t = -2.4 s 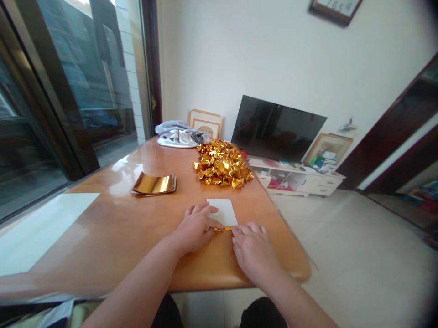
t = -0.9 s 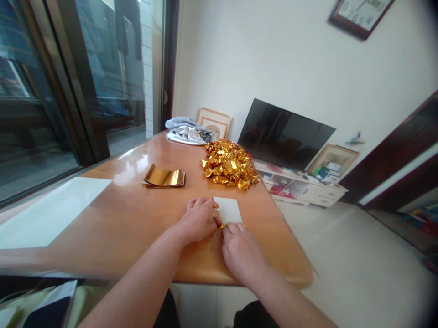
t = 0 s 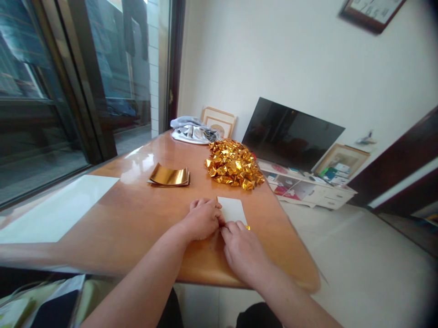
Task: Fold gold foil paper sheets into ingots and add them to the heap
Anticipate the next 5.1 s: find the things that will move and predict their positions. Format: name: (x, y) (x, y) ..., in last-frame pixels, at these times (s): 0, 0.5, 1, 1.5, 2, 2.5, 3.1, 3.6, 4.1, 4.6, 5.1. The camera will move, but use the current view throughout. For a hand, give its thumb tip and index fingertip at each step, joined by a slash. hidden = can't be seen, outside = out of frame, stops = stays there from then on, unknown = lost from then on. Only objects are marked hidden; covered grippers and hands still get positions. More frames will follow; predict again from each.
gold foil sheet with white back: (231, 212) (232, 212) (232, 211) (234, 212) (233, 212) (233, 211) (237, 201) (221, 185) (240, 215) (232, 206) (232, 209)
left hand: (217, 221)/(224, 227) (216, 222)/(224, 227) (217, 223)/(222, 227) (217, 223)/(223, 226) (217, 221)/(222, 224) (216, 221)/(222, 224) (232, 206)/(224, 209) (221, 206)/(220, 207) (223, 221)/(227, 223) (230, 222)/(229, 227) (230, 225)/(229, 230)
right hand: (230, 240)/(222, 236) (231, 243)/(220, 234) (231, 241)/(220, 233) (252, 238)/(244, 234) (259, 235)/(252, 233) (252, 229)/(248, 230) (247, 218)/(246, 222) (247, 220)/(243, 218) (250, 232)/(251, 215) (252, 233)/(249, 219) (244, 230)/(240, 231)

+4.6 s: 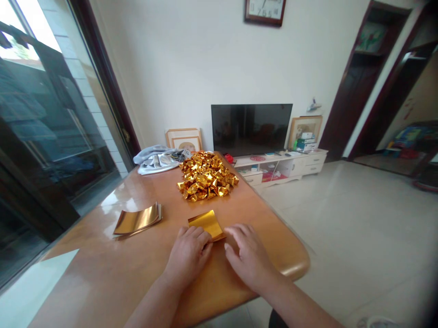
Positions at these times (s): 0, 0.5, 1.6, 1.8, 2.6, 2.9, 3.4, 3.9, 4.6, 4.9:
left hand: (209, 243)/(211, 248) (210, 247)/(212, 252) (197, 242)/(203, 242) (197, 243)/(202, 242) (197, 244)/(203, 244) (198, 245)/(207, 240) (200, 247)/(216, 242) (201, 246)/(215, 243) (195, 243)/(204, 245) (189, 240)/(197, 240)
right hand: (231, 245)/(225, 232) (226, 244)/(223, 247) (225, 234)/(225, 235) (225, 233)/(226, 234) (225, 233)/(226, 233) (225, 234)/(226, 233) (230, 229)/(228, 232) (219, 255)/(218, 239) (207, 269)/(214, 240) (205, 271)/(214, 240)

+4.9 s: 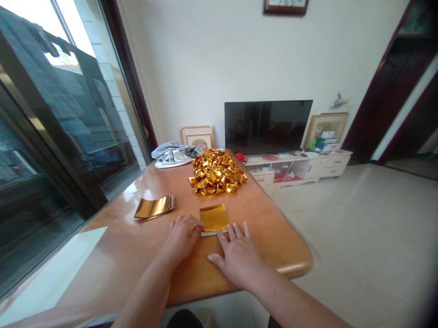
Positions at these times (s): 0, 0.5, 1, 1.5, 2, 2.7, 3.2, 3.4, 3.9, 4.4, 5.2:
left hand: (196, 228)/(203, 229) (216, 251)/(220, 234) (212, 256)/(214, 236) (214, 258)/(214, 236) (211, 255)/(215, 235) (210, 254)/(214, 236) (209, 254)/(212, 236) (206, 250)/(208, 236) (212, 244)/(213, 232) (212, 248)/(226, 243) (205, 252)/(204, 237)
right hand: (209, 255)/(218, 231) (213, 251)/(219, 231) (211, 253)/(220, 231) (221, 250)/(230, 228) (214, 248)/(211, 231) (229, 237)/(229, 223) (222, 244)/(220, 232) (221, 244)/(220, 232) (222, 243)/(220, 233) (222, 246)/(216, 229) (221, 244)/(219, 233)

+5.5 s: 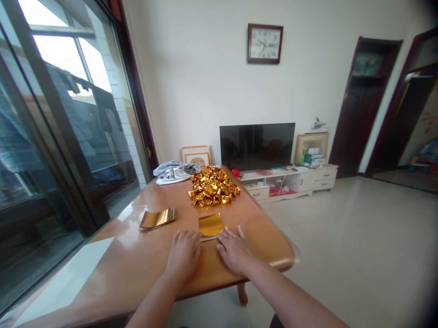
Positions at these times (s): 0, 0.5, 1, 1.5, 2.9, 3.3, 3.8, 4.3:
gold foil sheet with white back: (211, 226) (211, 225) (215, 226) (215, 224) (219, 240) (217, 235) (218, 238) (220, 240)
left hand: (200, 244)/(205, 238) (203, 239)/(207, 238) (209, 238)/(210, 241) (210, 235)/(210, 240) (203, 235)/(203, 232) (204, 235)/(204, 231) (199, 234)/(202, 234) (205, 236)/(205, 237)
right hand: (219, 245)/(216, 238) (222, 244)/(217, 233) (229, 237)/(225, 226) (232, 235)/(226, 223) (238, 225)/(235, 219) (237, 226)/(236, 218) (237, 226)/(234, 222) (232, 229)/(226, 230)

